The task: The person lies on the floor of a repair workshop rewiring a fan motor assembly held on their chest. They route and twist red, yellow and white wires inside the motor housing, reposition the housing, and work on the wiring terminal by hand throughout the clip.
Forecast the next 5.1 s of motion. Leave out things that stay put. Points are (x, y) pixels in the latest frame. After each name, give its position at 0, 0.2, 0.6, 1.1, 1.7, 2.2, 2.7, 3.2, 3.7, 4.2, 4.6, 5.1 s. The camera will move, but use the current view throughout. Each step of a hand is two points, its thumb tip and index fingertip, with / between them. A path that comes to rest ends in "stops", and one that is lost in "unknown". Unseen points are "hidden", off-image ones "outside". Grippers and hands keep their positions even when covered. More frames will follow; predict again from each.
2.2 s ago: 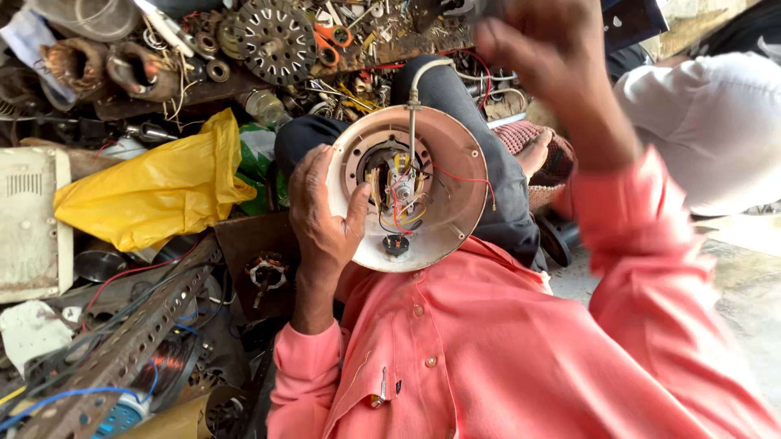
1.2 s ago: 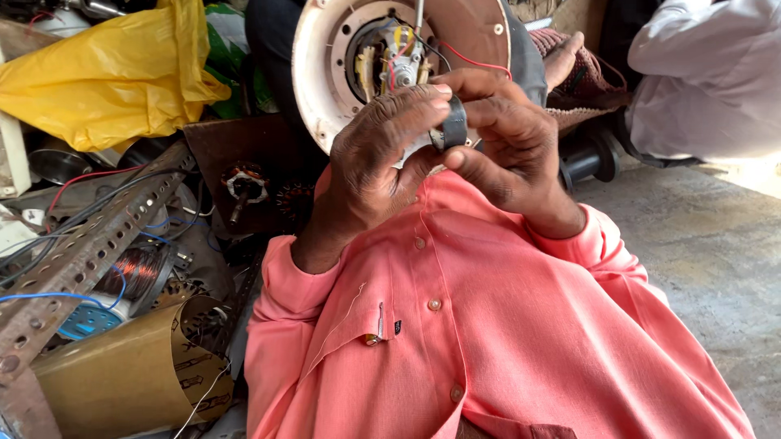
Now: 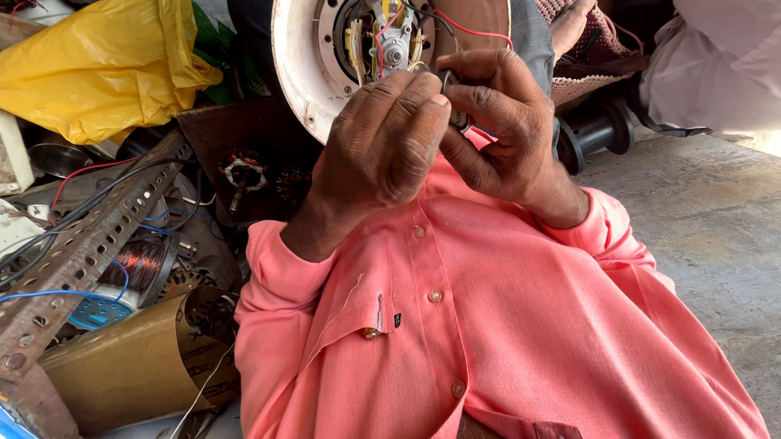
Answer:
roll of black electrical tape: (454, 104) (453, 102) (459, 97) (456, 125) (466, 135) (474, 121) (480, 114) (487, 108) (494, 101) (496, 105) (481, 110) (494, 45)
short strip of black tape: hidden hidden hidden hidden hidden hidden hidden hidden hidden hidden (452, 108) (469, 48)
left hand: (436, 115)/(437, 96) (431, 108)/(429, 72) (441, 115)/(444, 94) (433, 123)/(441, 84) (449, 128)/(478, 99) (447, 124)/(448, 122) (462, 134)/(508, 100) (450, 147)/(464, 127) (457, 116)/(483, 82) (474, 122)/(484, 109) (436, 100)/(414, 72) (462, 74)/(456, 32)
right hand: (429, 128)/(440, 90) (432, 132)/(443, 96) (434, 123)/(440, 84) (467, 147)/(463, 129) (476, 148)/(468, 140) (498, 118)/(473, 133) (488, 125)/(468, 133) (475, 126)/(469, 135) (517, 95)/(514, 117) (511, 98)/(501, 118) (510, 102)/(505, 129) (477, 71)/(478, 46)

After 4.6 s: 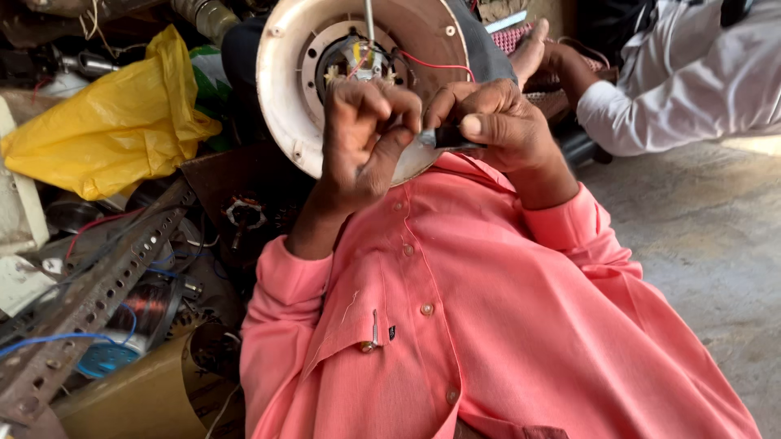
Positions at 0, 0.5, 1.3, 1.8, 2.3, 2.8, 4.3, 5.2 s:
roll of black electrical tape: (455, 137) (455, 80) (379, 17) hidden hidden hidden hidden hidden
short strip of black tape: (427, 138) (434, 85) outside outside (153, 29) hidden (369, 100) hidden
left hand: (412, 132)/(388, 109) (431, 107)/(422, 72) (333, 1)/outside outside (180, 26)/outside (317, 106)/(162, 0) (359, 94)/(342, 76) (360, 92)/(346, 97)
right hand: (479, 128)/(480, 152) (441, 104)/(442, 82) (366, 38)/outside (200, 249)/(158, 241) unknown

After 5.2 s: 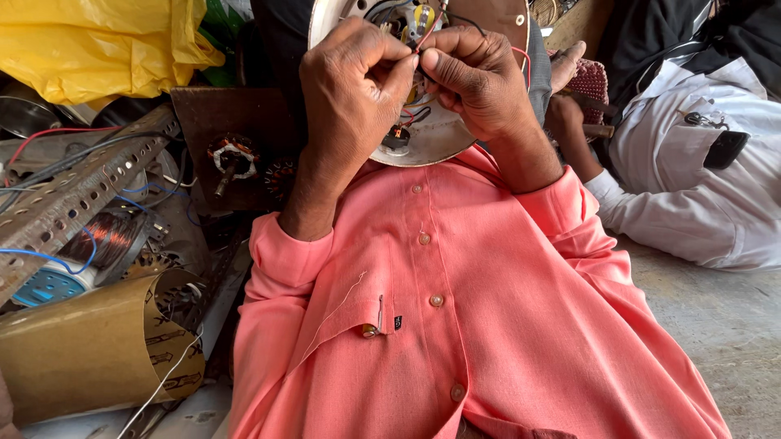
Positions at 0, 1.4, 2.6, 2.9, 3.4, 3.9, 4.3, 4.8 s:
short strip of black tape: hidden (416, 9) (436, 46) (435, 38) hidden hidden hidden (434, 43)
left hand: (413, 53)/(398, 54) (416, 32)/(391, 25) (423, 45)/(417, 39) (424, 59)/(423, 31) (426, 40)/(420, 39) (429, 53)/(432, 18) (439, 41)/(431, 39) (428, 47)/(438, 58)
right hand: (432, 55)/(423, 50) (441, 33)/(432, 49) (441, 56)/(439, 54) (464, 66)/(446, 49) (449, 38)/(447, 50) (462, 26)/(449, 39) (465, 42)/(460, 39) (449, 39)/(445, 13)

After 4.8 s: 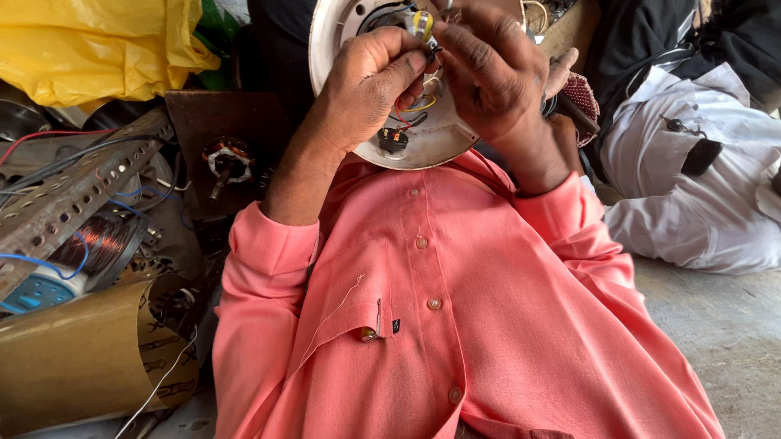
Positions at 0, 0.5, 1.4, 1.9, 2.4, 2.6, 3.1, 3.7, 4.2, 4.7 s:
round cream motor housing with wires: (417, 61) (417, 61) (417, 61) (417, 61) (427, 78) (440, 69) stops
left hand: (423, 55)/(434, 66) (422, 73)/(416, 45) (434, 82)/(411, 52) (365, 67)/(340, 48) (383, 92)/(371, 79) (388, 120)/(389, 106) (381, 126)/(400, 111) (360, 128)/(372, 113) (393, 128)/(406, 106) (347, 89)/(366, 51)
right hand: (445, 48)/(441, 23) (443, 53)/(436, 39) (440, 41)/(440, 27) (491, 56)/(515, 28) (538, 64)/(551, 71) (551, 91)/(560, 95) (473, 139)/(481, 133) (418, 152)/(422, 140) (417, 131)/(417, 113) (374, 129)/(383, 89)

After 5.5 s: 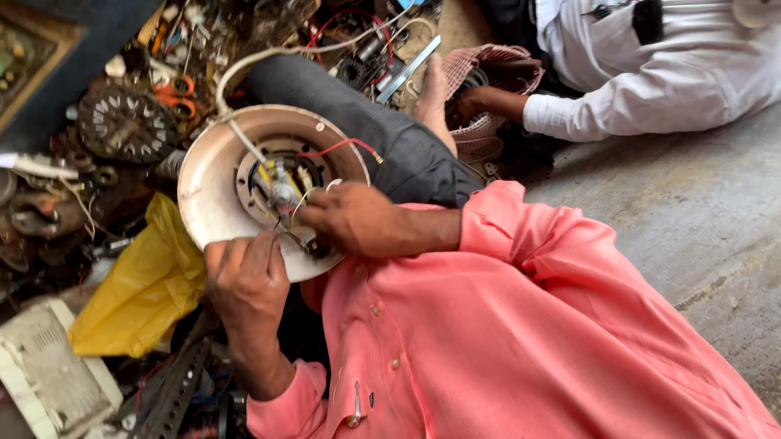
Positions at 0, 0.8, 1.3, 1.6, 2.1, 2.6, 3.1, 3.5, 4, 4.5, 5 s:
left hand: (277, 238)/(274, 233) (294, 238)/(285, 235) (314, 240)/(304, 228) (329, 241)/(320, 232) (327, 241)/(317, 232) (298, 268)/(297, 258) (291, 268)/(294, 252) (300, 261)/(296, 250) (304, 222)/(292, 206) (255, 237)/(239, 226) (291, 263)/(287, 259)
right hand: (320, 233)/(298, 217) (344, 245)/(340, 239) (339, 228)/(339, 219) (342, 231)/(343, 222) (340, 230)/(342, 229) (380, 168)/(391, 147) (384, 197)/(372, 174) (359, 220)/(341, 193) (342, 227)/(326, 206) (349, 236)/(332, 191) (360, 239)/(346, 211)

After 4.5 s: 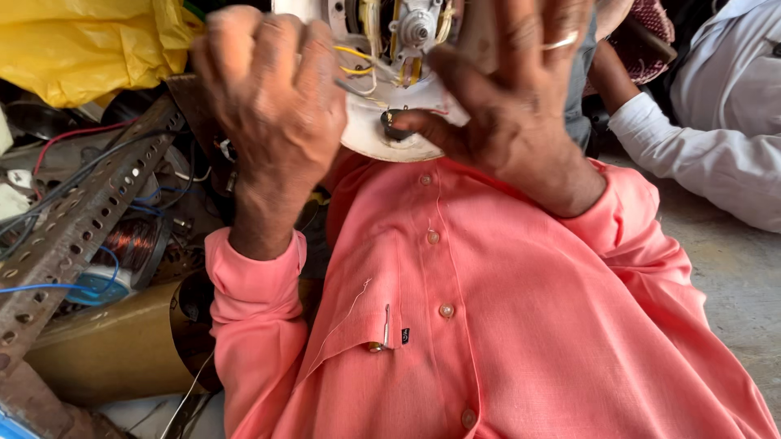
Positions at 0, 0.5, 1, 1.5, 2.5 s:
left hand: (323, 55)/(320, 27) (350, 119)/(359, 114) (360, 99)/(358, 89) (414, 103)/(407, 75) (370, 97)/(373, 91)
right hand: (424, 125)/(439, 57) (448, 141)/(462, 99) (458, 109)/(460, 90) (448, 117)/(444, 97) (505, 59)/(541, 31)

